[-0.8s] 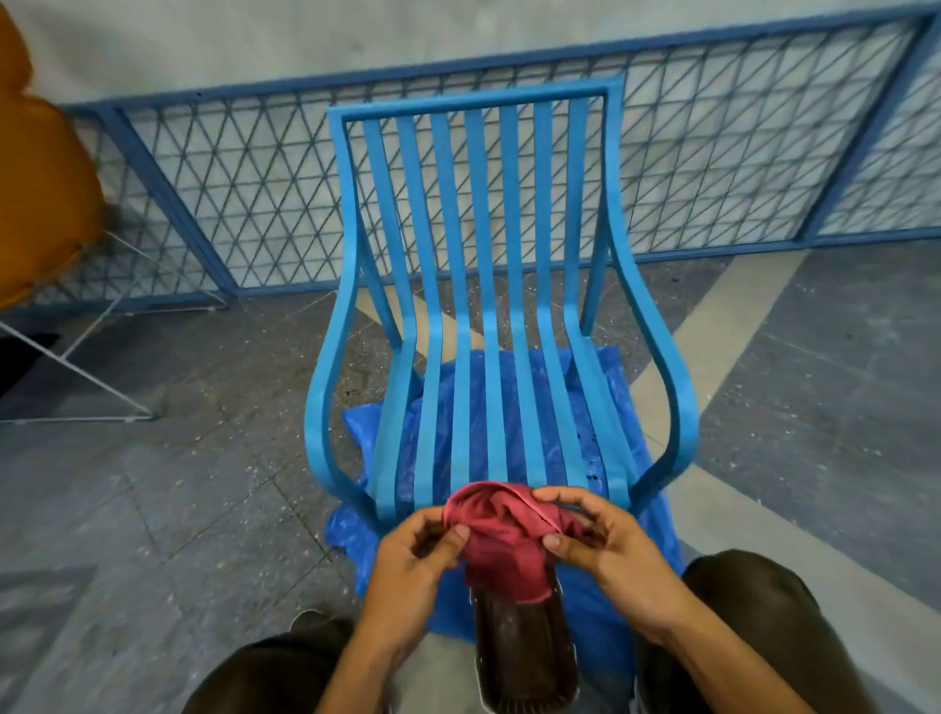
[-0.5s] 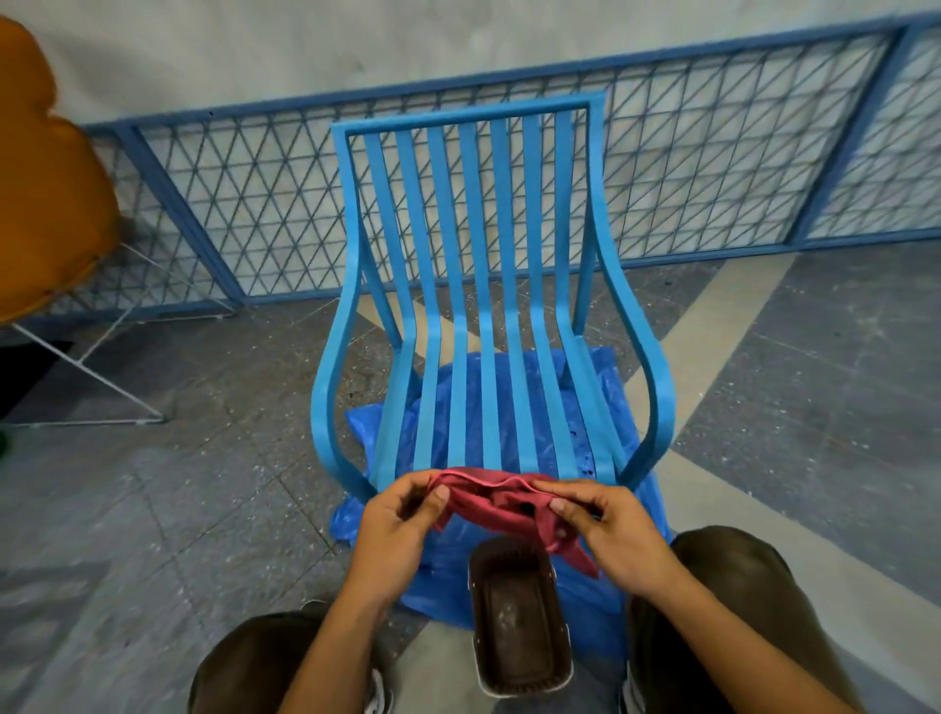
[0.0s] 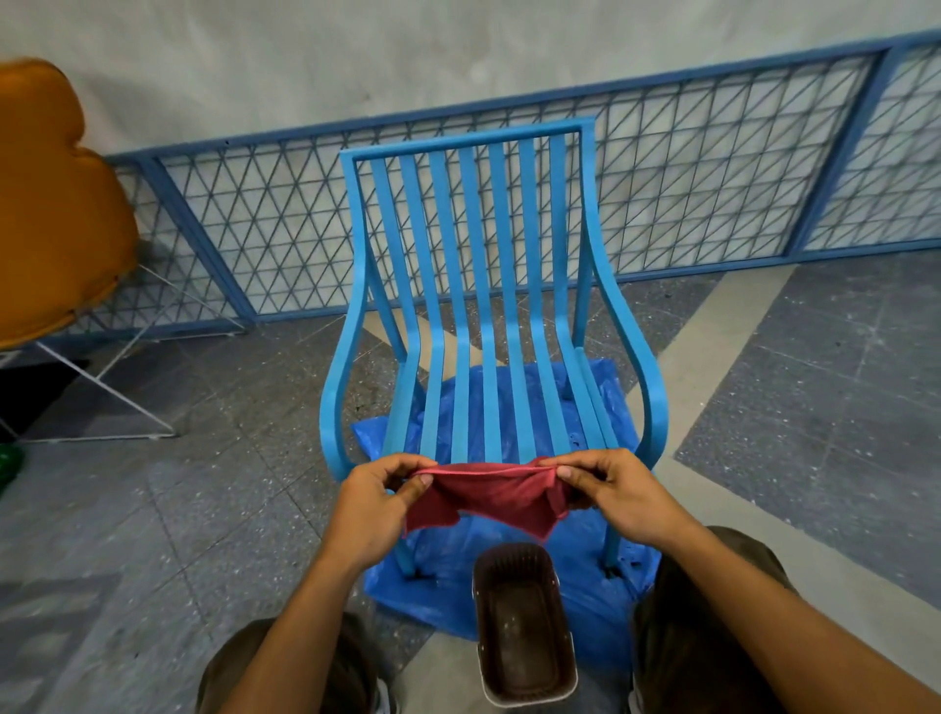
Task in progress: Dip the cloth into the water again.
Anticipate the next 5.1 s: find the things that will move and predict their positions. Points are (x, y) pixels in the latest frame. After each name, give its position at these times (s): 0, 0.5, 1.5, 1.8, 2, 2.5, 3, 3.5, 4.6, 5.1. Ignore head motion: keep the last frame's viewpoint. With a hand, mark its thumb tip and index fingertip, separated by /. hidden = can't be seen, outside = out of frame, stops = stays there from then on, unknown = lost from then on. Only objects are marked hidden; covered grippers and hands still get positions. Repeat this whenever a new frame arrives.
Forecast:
red cloth: (493, 495) (491, 503) (482, 486) (499, 500) (497, 524) (493, 477) (518, 561) (512, 579) (520, 611) (526, 625)
left hand: (426, 479)/(435, 468) (426, 470)/(437, 465) (415, 453)/(423, 448) (460, 454)/(468, 451) (455, 451)/(458, 436) (448, 456)/(497, 478) (508, 554)/(516, 522) (486, 550)/(493, 549) (513, 616)/(501, 583) (519, 626)/(505, 612)
right hand: (561, 470)/(542, 462) (557, 443)/(543, 452) (528, 443)/(518, 444) (481, 446)/(467, 448) (478, 432)/(466, 437) (480, 411)/(469, 409) (518, 478)/(523, 476) (514, 577)/(509, 567) (543, 579)/(549, 576) (548, 575)/(551, 576)

